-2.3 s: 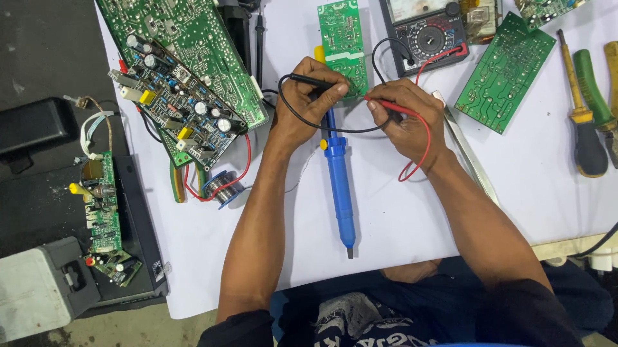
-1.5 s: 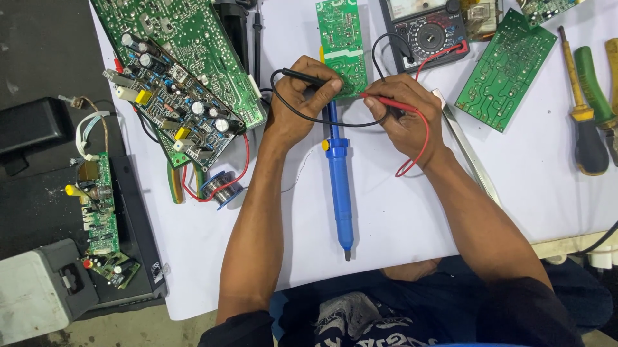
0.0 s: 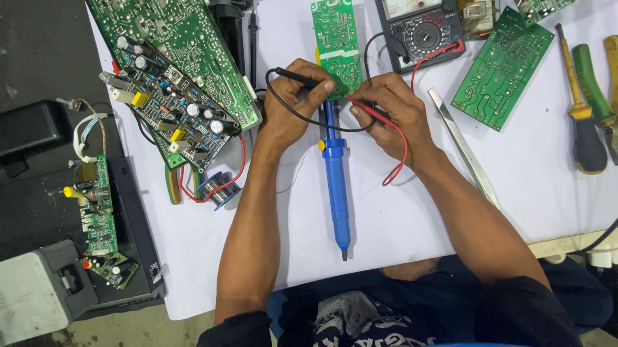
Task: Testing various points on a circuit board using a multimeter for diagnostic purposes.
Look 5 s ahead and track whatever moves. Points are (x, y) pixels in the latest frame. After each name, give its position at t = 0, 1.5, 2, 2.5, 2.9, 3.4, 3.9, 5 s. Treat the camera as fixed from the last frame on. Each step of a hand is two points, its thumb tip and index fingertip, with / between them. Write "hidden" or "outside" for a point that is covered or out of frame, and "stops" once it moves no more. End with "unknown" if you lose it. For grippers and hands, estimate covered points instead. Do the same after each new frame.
black multimeter probe: (297, 78) (316, 96) (383, 89) (393, 82) (393, 84) (390, 90) (377, 96) (309, 92)
red multimeter probe: (371, 112) (440, 68) (393, 75) (391, 64) (391, 67) (386, 70) (380, 73) (384, 84)
left hand: (332, 83)/(333, 85) (329, 81)/(330, 79) (356, 104)/(354, 76) (326, 245)/(284, 231) (293, 171)/(272, 185) (248, 223)/(239, 250) (346, 131)/(362, 112) (325, 84)/(323, 77)
right hand: (354, 104)/(351, 97) (415, 108)/(407, 32) (367, 91)/(369, 77) (372, 81)/(371, 71) (372, 80)/(371, 73) (366, 85)/(367, 76) (357, 96)/(365, 89) (371, 82)/(370, 63)

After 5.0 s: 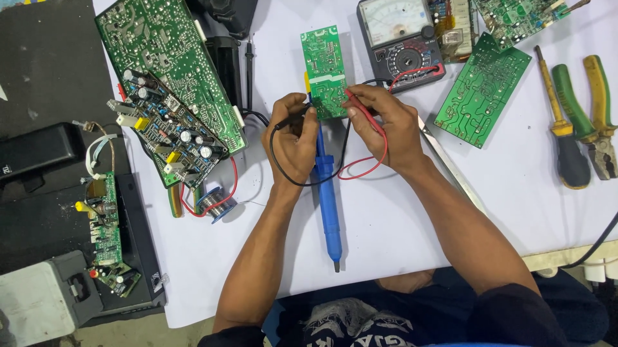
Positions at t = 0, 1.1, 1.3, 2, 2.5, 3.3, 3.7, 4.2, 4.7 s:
black multimeter probe: (294, 117) (285, 122) (285, 122) (282, 121) (282, 122) (285, 120) (285, 120) (287, 120) (305, 114)
red multimeter probe: (362, 109) (360, 120) (360, 120) (358, 120) (357, 120) (357, 117) (357, 117) (366, 114) (374, 104)
left hand: (308, 109)/(306, 102) (310, 112)/(309, 110) (310, 112)/(309, 110) (306, 112)/(307, 108) (307, 112)/(307, 108) (307, 109)/(307, 107) (309, 110)/(308, 107) (312, 108)/(311, 104) (324, 105)/(323, 98)
right hand: (350, 108)/(348, 91) (342, 116)/(339, 107) (341, 116)/(340, 107) (340, 116)/(339, 108) (340, 116)/(339, 108) (340, 114)/(338, 105) (340, 113)/(338, 105) (348, 108)/(347, 102) (357, 99)/(354, 94)

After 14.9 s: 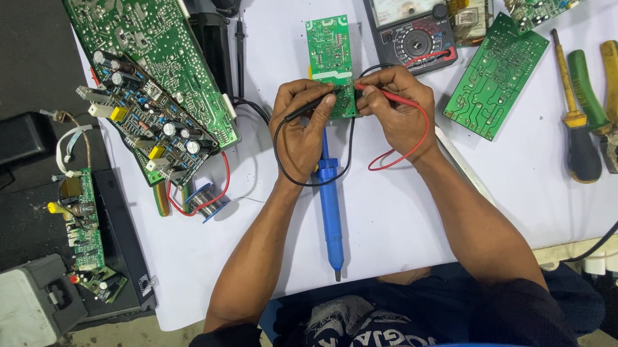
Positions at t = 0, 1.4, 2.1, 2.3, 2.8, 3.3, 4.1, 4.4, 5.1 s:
red multimeter probe: (383, 94) (386, 95) (377, 95) (373, 96) (371, 95) (371, 94) (366, 97) (372, 91) (388, 96)
small green circuit board with white stripe: (331, 68) (333, 71) (340, 77) (338, 77) (338, 77) (338, 77) (338, 77) (340, 75) (353, 90)
blue desoldering pump: (327, 179) (329, 182) (340, 187) stops
left hand: (330, 92)/(331, 83) (328, 94)/(329, 91) (329, 96)/(331, 90) (326, 91)/(327, 85) (323, 90)/(323, 80) (324, 91)/(322, 80) (315, 91)/(318, 82) (322, 94)/(323, 80) (323, 93)/(327, 87)
right hand: (367, 88)/(364, 84) (368, 90)/(363, 88) (361, 85)/(358, 74) (359, 87)/(358, 73) (356, 90)/(356, 75) (356, 87)/(356, 73) (351, 90)/(347, 77) (356, 87)/(354, 73) (367, 85)/(364, 83)

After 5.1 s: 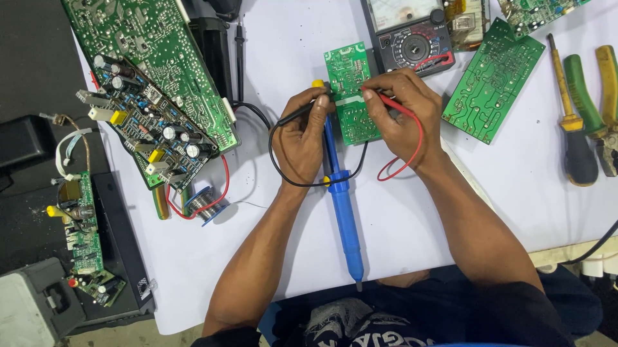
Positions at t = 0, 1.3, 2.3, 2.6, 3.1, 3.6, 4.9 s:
black multimeter probe: (298, 112) (314, 116) (311, 110) (313, 110) stops
red multimeter probe: (386, 100) (367, 109) (374, 102) (373, 102) (373, 100) (379, 100) (383, 98)
left hand: (323, 97)/(326, 91) (332, 102)/(331, 90) (332, 101)/(329, 88) (334, 101)/(330, 87) (334, 100)/(330, 84) (335, 100)/(332, 84) (339, 101)/(335, 83)
right hand: (366, 89)/(363, 87) (355, 99)/(357, 92) (360, 92)/(362, 84) (358, 93)/(361, 84) (359, 91)/(361, 82) (363, 90)/(364, 80) (365, 88)/(367, 81)

